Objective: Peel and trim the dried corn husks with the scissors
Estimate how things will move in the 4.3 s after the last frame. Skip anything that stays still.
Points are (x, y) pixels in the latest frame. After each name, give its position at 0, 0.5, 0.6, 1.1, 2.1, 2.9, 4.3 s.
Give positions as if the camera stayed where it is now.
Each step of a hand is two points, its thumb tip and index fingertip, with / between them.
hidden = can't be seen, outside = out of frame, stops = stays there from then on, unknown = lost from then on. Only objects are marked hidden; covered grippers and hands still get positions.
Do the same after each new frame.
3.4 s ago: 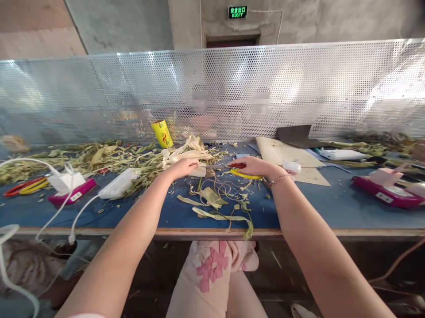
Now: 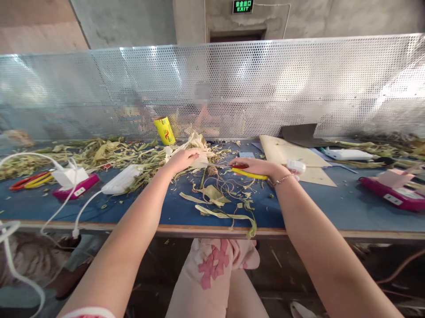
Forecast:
scissors with red and yellow handles: (239, 169) (240, 168) (240, 168) (238, 166) (248, 172) stops
pale dried corn husk: (199, 162) (200, 161) (200, 161) (192, 143) (209, 169) stops
left hand: (198, 156)/(200, 156) (199, 156)/(199, 157) (199, 156)/(199, 157) (194, 142)/(191, 146) (212, 154)/(210, 156) (214, 153)/(216, 157) (212, 150)/(211, 158)
right hand: (234, 172)/(227, 168) (234, 171)/(226, 167) (235, 171)/(227, 168) (235, 166)/(232, 159) (214, 158)/(217, 165) (215, 153)/(220, 162) (215, 157)/(220, 160)

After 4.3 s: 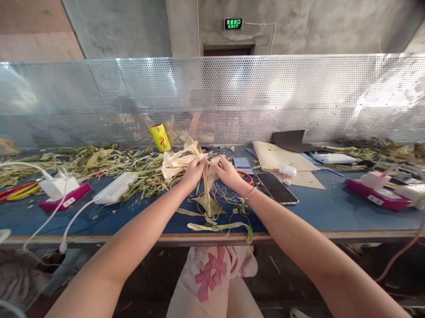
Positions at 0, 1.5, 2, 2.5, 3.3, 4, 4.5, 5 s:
pale dried corn husk: (208, 176) (201, 177) (203, 176) (212, 172) (220, 158) (212, 166) (212, 166) (215, 164)
left hand: (208, 157)/(206, 165) (203, 156)/(203, 165) (201, 156)/(203, 164) (209, 158)/(207, 166) (218, 170)/(215, 172) (207, 160)/(205, 162) (201, 158)/(201, 161) (208, 159)/(207, 164)
right hand: (211, 163)/(215, 167) (212, 171)/(215, 178) (214, 166)/(216, 172) (218, 158)/(223, 165) (222, 154)/(227, 153) (216, 166)/(219, 167) (219, 166)/(219, 167) (203, 170)/(209, 172)

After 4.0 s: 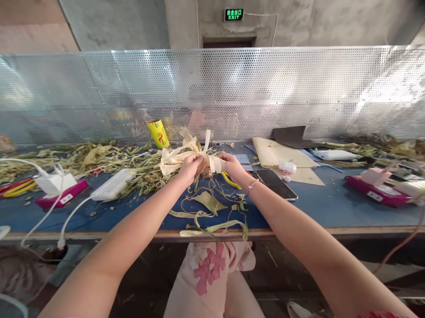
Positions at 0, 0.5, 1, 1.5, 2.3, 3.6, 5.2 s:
pale dried corn husk: (211, 163) (210, 162) (214, 161) (205, 162) (201, 167) (195, 161) (185, 159)
left hand: (205, 156)/(203, 158) (199, 154)/(200, 158) (207, 155)/(205, 160) (204, 158)/(202, 158) (198, 149)/(201, 151) (196, 145)/(192, 156) (173, 144)/(169, 139)
right hand: (215, 162)/(218, 163) (217, 163)/(217, 163) (201, 166)/(207, 169) (204, 162)/(210, 170) (203, 175)/(213, 181) (203, 166)/(208, 173) (210, 166)/(209, 172)

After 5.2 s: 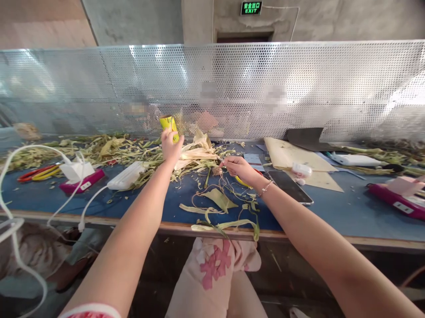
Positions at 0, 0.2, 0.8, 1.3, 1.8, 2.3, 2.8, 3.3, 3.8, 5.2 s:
long tapered dried corn husk: hidden hidden (186, 132) (208, 147) (223, 163) (231, 156) (223, 149) (207, 146) (194, 145) (200, 145)
left hand: (185, 139)/(181, 134) (191, 162)/(187, 156) (177, 137)/(179, 138) (205, 156)/(203, 154) (218, 174)/(218, 173) (196, 154)/(200, 156) (213, 151)/(212, 148) (197, 145)/(194, 145) (182, 141)/(178, 144) (187, 136)/(184, 141)
right hand: (222, 163)/(221, 169) (221, 164)/(220, 169) (220, 164)/(219, 170) (222, 160)/(223, 155) (222, 162)/(225, 159) (237, 150)/(240, 150) (230, 150)/(235, 149) (242, 143)/(243, 148) (228, 151)/(228, 157) (240, 159)/(244, 169)

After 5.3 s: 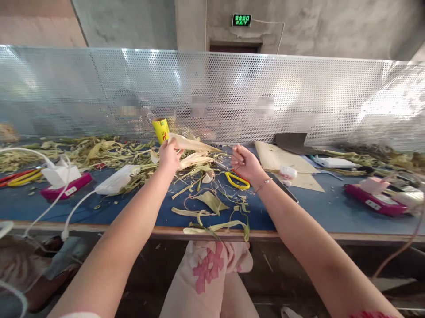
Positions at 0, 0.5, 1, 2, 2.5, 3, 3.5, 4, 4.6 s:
scissors with red and yellow handles: (236, 178) (236, 175) (232, 168) (237, 169) (238, 171) (242, 171) (240, 171) (238, 173) (242, 174)
long tapered dried corn husk: (191, 144) (176, 156) (196, 147) (199, 169) (202, 173) (202, 175) (197, 168) (197, 171) (202, 173)
left hand: (178, 137)/(174, 139) (173, 133)/(170, 138) (196, 146)/(196, 143) (199, 164)/(198, 165) (202, 165)/(202, 167) (203, 165)/(204, 169) (197, 160)/(198, 160) (198, 162)/(200, 162) (202, 164)/(204, 164)
right hand: (235, 147)/(234, 153) (231, 174)/(232, 170) (231, 171)/(230, 170) (231, 176)/(240, 172) (236, 175)/(241, 175) (241, 174)/(249, 175) (235, 178)/(245, 175) (233, 177)/(243, 177) (242, 178)/(248, 178)

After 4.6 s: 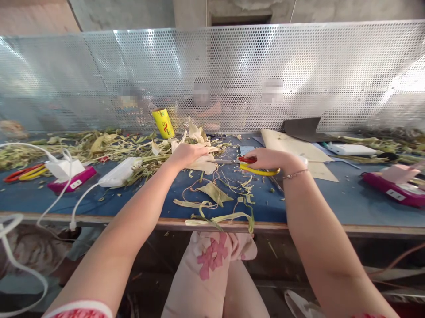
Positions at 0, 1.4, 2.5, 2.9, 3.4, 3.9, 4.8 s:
scissors with red and yellow handles: (246, 164) (244, 166) (243, 173) stops
long tapered dried corn husk: (203, 164) (202, 160) (199, 157) (206, 165) stops
left hand: (203, 155)/(205, 155) (200, 151)/(201, 152) (197, 140)/(197, 141) (211, 145)/(210, 148) (207, 143)/(203, 150) (214, 148)/(211, 148) (209, 146)/(206, 148)
right hand: (245, 168)/(253, 168) (243, 172)/(251, 168) (220, 146)/(222, 152) (213, 149)/(216, 156) (218, 149)/(220, 155) (215, 152)/(221, 158) (212, 158)/(216, 161)

